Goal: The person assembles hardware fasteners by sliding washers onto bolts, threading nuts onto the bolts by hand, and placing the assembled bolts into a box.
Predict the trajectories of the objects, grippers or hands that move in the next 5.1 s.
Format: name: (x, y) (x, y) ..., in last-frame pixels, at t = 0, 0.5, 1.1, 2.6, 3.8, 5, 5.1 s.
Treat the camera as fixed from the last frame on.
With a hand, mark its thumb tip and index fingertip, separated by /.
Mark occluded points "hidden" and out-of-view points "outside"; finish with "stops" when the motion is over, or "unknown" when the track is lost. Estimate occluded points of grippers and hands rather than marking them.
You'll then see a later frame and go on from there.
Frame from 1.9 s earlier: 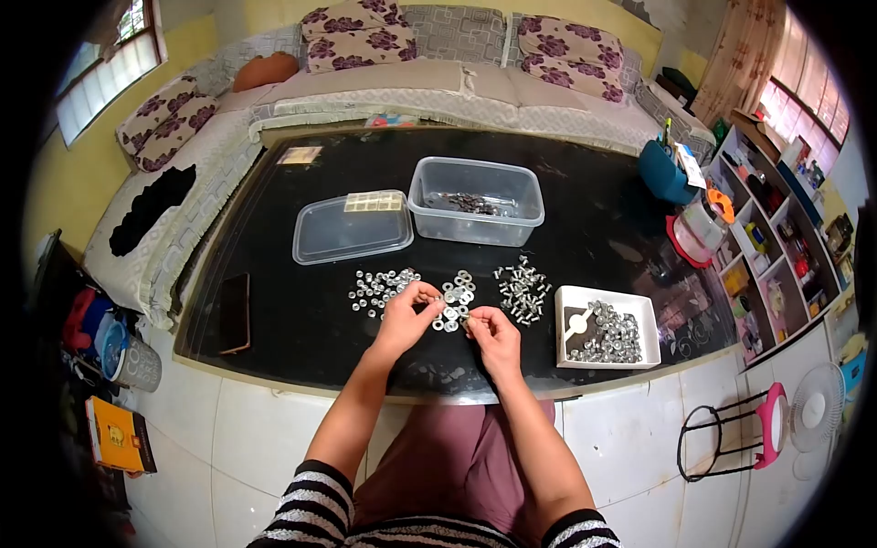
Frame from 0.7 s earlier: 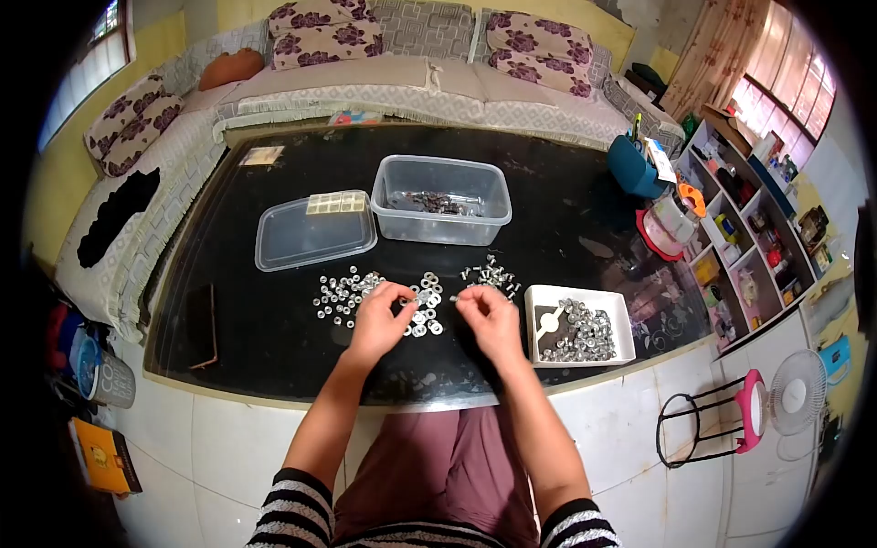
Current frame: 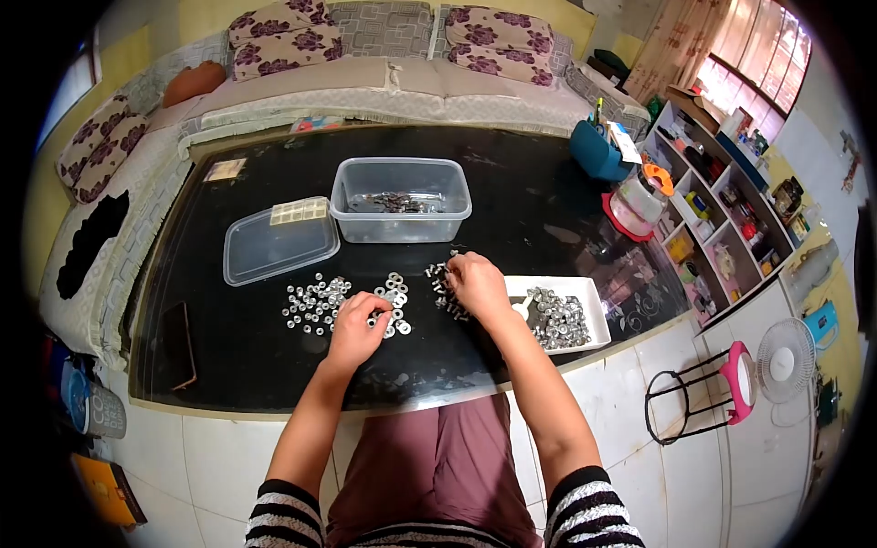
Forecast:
short silver bolt: hidden hidden (483, 289) (399, 320) stops
right hand: (451, 275)/(455, 271) (535, 296)/(535, 288) (490, 291)/(489, 283) (404, 323)/(403, 320) stops

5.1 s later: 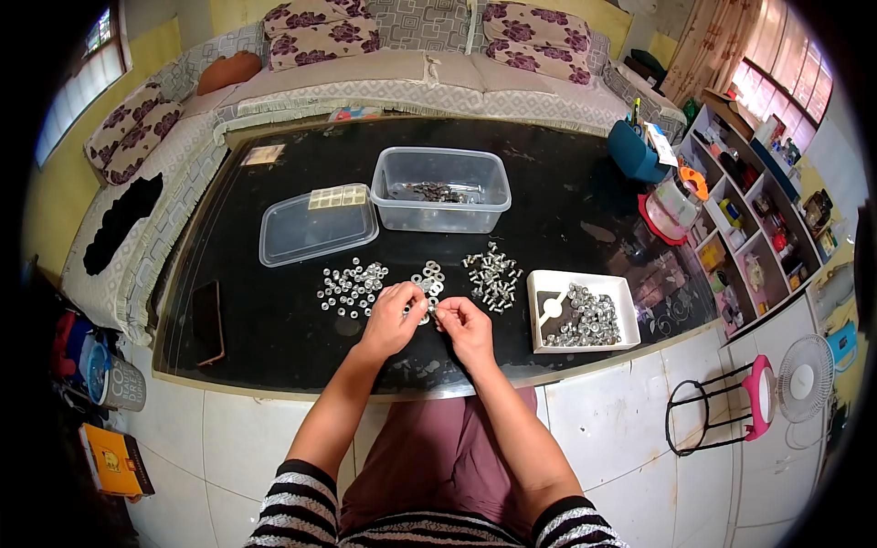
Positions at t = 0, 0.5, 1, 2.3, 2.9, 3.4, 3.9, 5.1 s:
silver hex nut: (430, 308) (431, 309) hidden hidden (430, 308) (430, 307) (427, 297) (338, 305)
left hand: (425, 306)/(420, 302) (428, 306)/(422, 303) (428, 309)/(424, 306) (426, 308)/(422, 306) (431, 311)/(426, 307) (433, 313)/(426, 307) (426, 301)/(419, 298) (342, 314)/(332, 304)

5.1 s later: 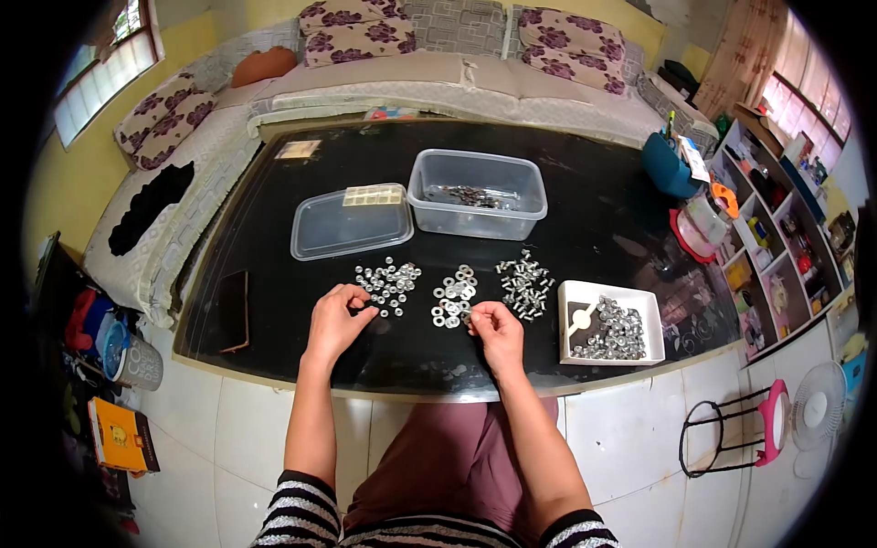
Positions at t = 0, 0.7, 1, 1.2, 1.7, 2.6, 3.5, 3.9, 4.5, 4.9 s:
short silver bolt: (469, 314) (470, 312) (468, 311) (472, 309) (512, 264) hidden hidden hidden hidden hidden
short silver bolt: hidden hidden hidden hidden hidden hidden (576, 319) (535, 319) (474, 317) (474, 317)
left hand: (373, 312)/(363, 301) (470, 318)/(470, 306) (455, 318)/(454, 302) (454, 321)/(454, 304) (450, 301)/(449, 296) (452, 302)/(451, 299) (454, 306)/(455, 303) (469, 326)/(471, 309) (468, 320)/(467, 312) (467, 318)/(467, 312)
right hand: (474, 312)/(472, 311) (474, 313)/(472, 311) (476, 312)/(475, 310) (480, 310)/(478, 308) (516, 263)/(521, 263) (565, 301)/(569, 296) (582, 318)/(583, 321) (473, 317)/(473, 322) (478, 318)/(478, 312) (477, 318)/(476, 314)

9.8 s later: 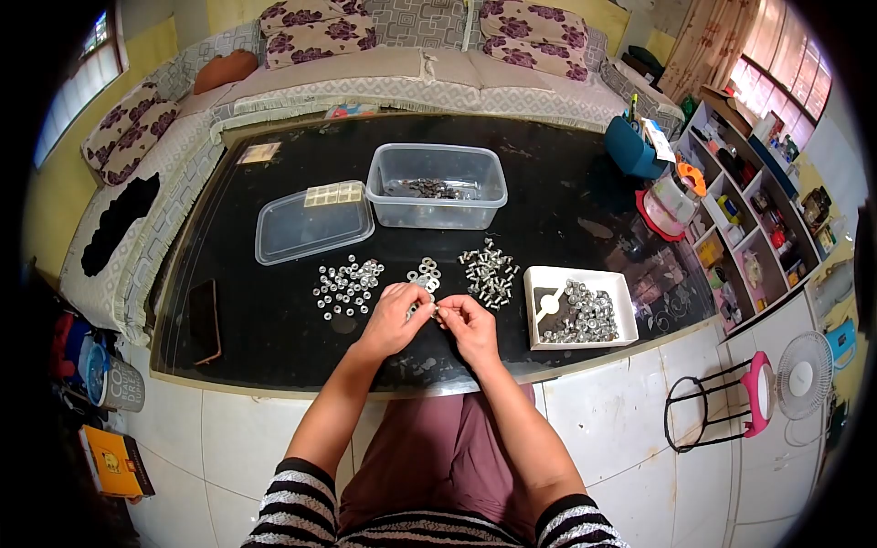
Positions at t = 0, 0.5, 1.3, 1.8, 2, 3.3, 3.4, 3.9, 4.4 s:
silver hex nut: (432, 307) (433, 308) (434, 309) (433, 307) (433, 306) (433, 306) (433, 306) (399, 287) (325, 295)
left hand: (431, 308)/(426, 304) (433, 309)/(428, 305) (433, 309)/(427, 306) (434, 313)/(427, 305) (434, 311)/(427, 305) (431, 309)/(424, 305) (431, 307)/(424, 304) (396, 294)/(390, 284) (325, 301)/(319, 293)

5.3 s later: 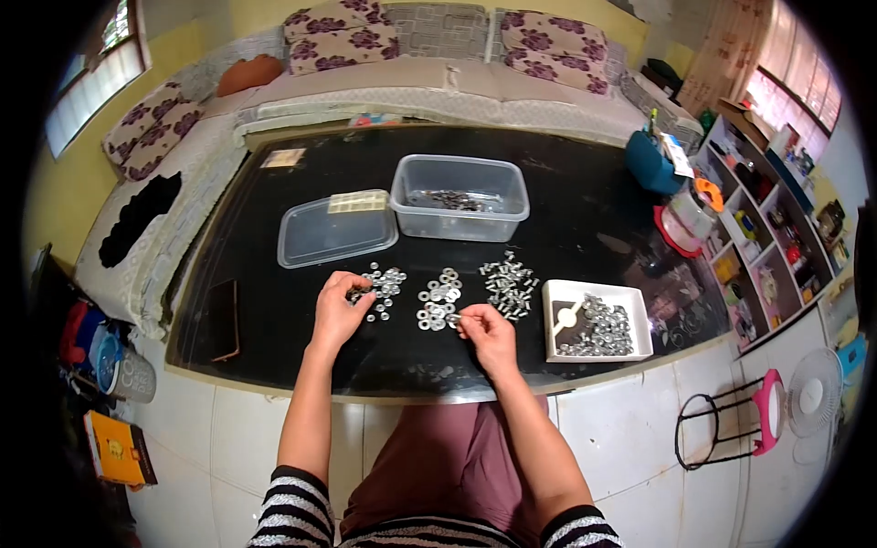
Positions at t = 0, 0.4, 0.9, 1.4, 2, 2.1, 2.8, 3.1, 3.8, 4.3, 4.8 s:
short silver bolt: (456, 316) (482, 305) (523, 275) hidden hidden hidden hidden hidden hidden hidden hidden
silver bolt with washer and nut: hidden hidden hidden hidden (557, 325) (536, 326) (542, 305) (577, 315) (465, 327) stops
left hand: (373, 297)/(369, 287) (448, 309)/(445, 298) (443, 307)/(441, 299) (445, 308)/(444, 304) (446, 311)/(445, 307) (449, 315)/(448, 309) (451, 318)/(451, 313) (451, 318)/(450, 313) (462, 334)/(468, 318) (460, 330)/(460, 321) (458, 323)/(452, 323)
right hand: (463, 319)/(462, 315) (492, 306)/(492, 302) (529, 276)/(529, 274) (582, 313)/(583, 307) (561, 326)/(562, 323) (540, 325)/(541, 323) (550, 306)/(553, 309) (582, 313)/(586, 315) (471, 325)/(465, 323) stops

